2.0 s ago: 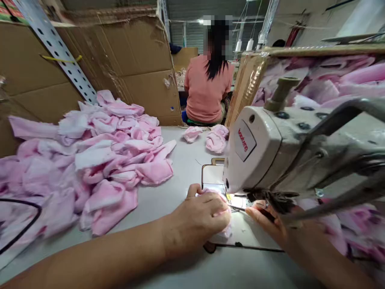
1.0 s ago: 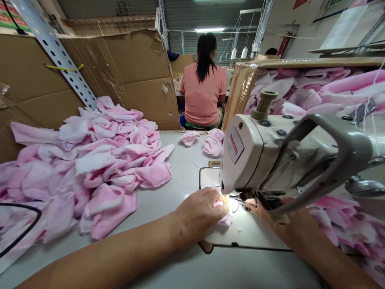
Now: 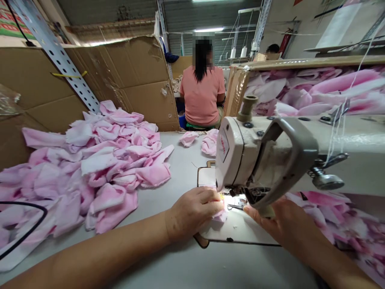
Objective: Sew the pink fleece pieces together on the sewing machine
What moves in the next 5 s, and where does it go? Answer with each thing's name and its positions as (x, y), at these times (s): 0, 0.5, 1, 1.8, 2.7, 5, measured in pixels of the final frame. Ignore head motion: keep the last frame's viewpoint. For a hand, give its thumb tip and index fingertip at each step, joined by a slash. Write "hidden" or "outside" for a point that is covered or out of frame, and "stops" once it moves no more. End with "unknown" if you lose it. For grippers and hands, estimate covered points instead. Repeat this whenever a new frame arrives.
pink fleece piece: (218, 210) (217, 210) (218, 204) (217, 198) (213, 189) (212, 196)
metal tweezers: (240, 208) (239, 218) (237, 221) (236, 216) (235, 210) (232, 223)
left hand: (219, 210)/(224, 214) (218, 207)/(218, 213) (220, 212)/(221, 216) (219, 209)/(222, 212) (220, 206)/(219, 210) (217, 220)/(216, 216)
right hand: (251, 208)/(259, 219) (242, 213)/(249, 223) (245, 217)/(257, 231) (247, 217)/(249, 223) (243, 211)/(248, 219) (245, 231)/(238, 228)

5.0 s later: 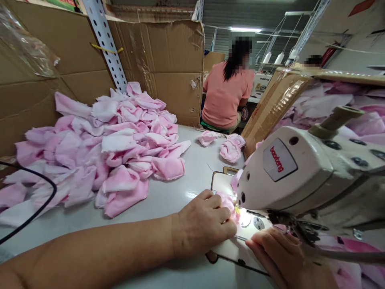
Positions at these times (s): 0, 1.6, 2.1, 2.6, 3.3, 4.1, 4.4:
pink fleece piece: (227, 204) (230, 196) (229, 195) (229, 199) (236, 222) stops
metal tweezers: (244, 239) (286, 237) outside outside (245, 273) (283, 257) (277, 256)
left hand: (230, 231)/(230, 227) (230, 224)/(239, 225) (227, 225)/(238, 230) (225, 232)/(235, 233) (241, 235)/(234, 239) (241, 231)/(233, 229) (238, 228)/(234, 230)
right hand: (261, 253)/(250, 246) (302, 250)/(312, 262) outside unknown

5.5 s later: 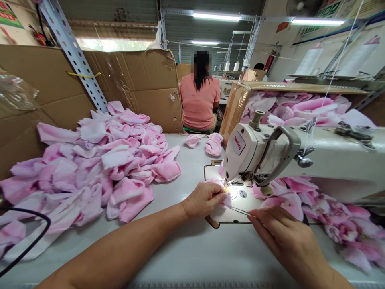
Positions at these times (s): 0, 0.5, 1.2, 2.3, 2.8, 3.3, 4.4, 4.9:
pink fleece piece: hidden (223, 195) (224, 194) (226, 193) (227, 192) (226, 189) (221, 183) (221, 182)
metal tweezers: (247, 214) (239, 209) (244, 209) (249, 223) (249, 225) (246, 223) (241, 198) (242, 198)
right hand: (255, 220)/(251, 215) (241, 214)/(236, 214) (244, 214)/(244, 222) (233, 201)/(235, 211) (233, 203)/(235, 213) (234, 206)/(235, 213) (251, 204)/(251, 207) unknown

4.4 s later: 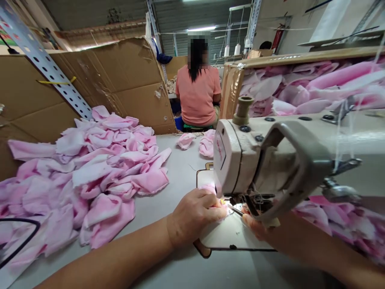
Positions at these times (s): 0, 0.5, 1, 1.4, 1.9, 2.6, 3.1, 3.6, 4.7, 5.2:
metal tweezers: (241, 213) (243, 213) (245, 213) (246, 219) (247, 218) (249, 221) (244, 225) (244, 224) hidden hidden

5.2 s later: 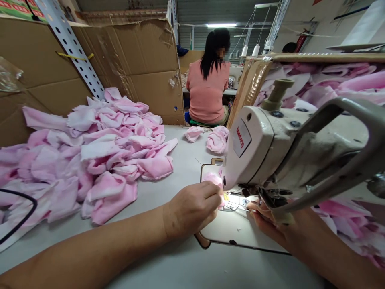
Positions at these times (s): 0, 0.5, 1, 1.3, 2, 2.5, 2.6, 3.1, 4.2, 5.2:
pink fleece piece: (215, 183) (216, 182) (217, 190) (215, 185) (213, 182) (220, 191) (220, 193) (221, 206) (217, 194) (219, 196)
metal tweezers: hidden (232, 219) (235, 222) (239, 214) (240, 209) (234, 214) (235, 215) (237, 217) (240, 213) (239, 214)
left hand: (216, 204)/(218, 209) (221, 206)/(223, 210) (221, 217)/(226, 215) (217, 210)/(224, 210) (211, 205)/(218, 209) (216, 202)/(222, 205) (214, 203)/(223, 206) (225, 208)/(225, 210) (222, 210)/(224, 209) (224, 204)/(222, 207)

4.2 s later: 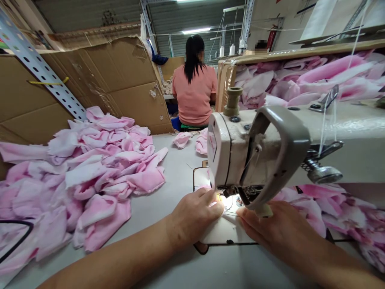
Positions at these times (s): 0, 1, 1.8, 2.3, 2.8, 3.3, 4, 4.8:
pink fleece piece: (211, 198) (211, 200) (219, 206) (216, 201) (211, 199) (211, 199) (212, 197) (208, 191)
metal tweezers: (234, 214) (233, 215) (232, 217) (237, 218) (236, 209) (238, 207) (236, 205) (235, 201)
left hand: (218, 213)/(220, 212) (217, 208)/(217, 210) (224, 208)/(217, 210) (224, 215)/(225, 214) (219, 214)/(221, 219) (219, 213)/(219, 220) (218, 213)/(215, 221) (223, 224)/(222, 208)
right hand: (246, 216)/(250, 228) (250, 220)/(249, 231) (251, 222)/(248, 233) (251, 219)/(259, 233) (253, 217)/(251, 223) (252, 213)/(255, 221) (251, 210)/(247, 217) (251, 207)/(252, 217)

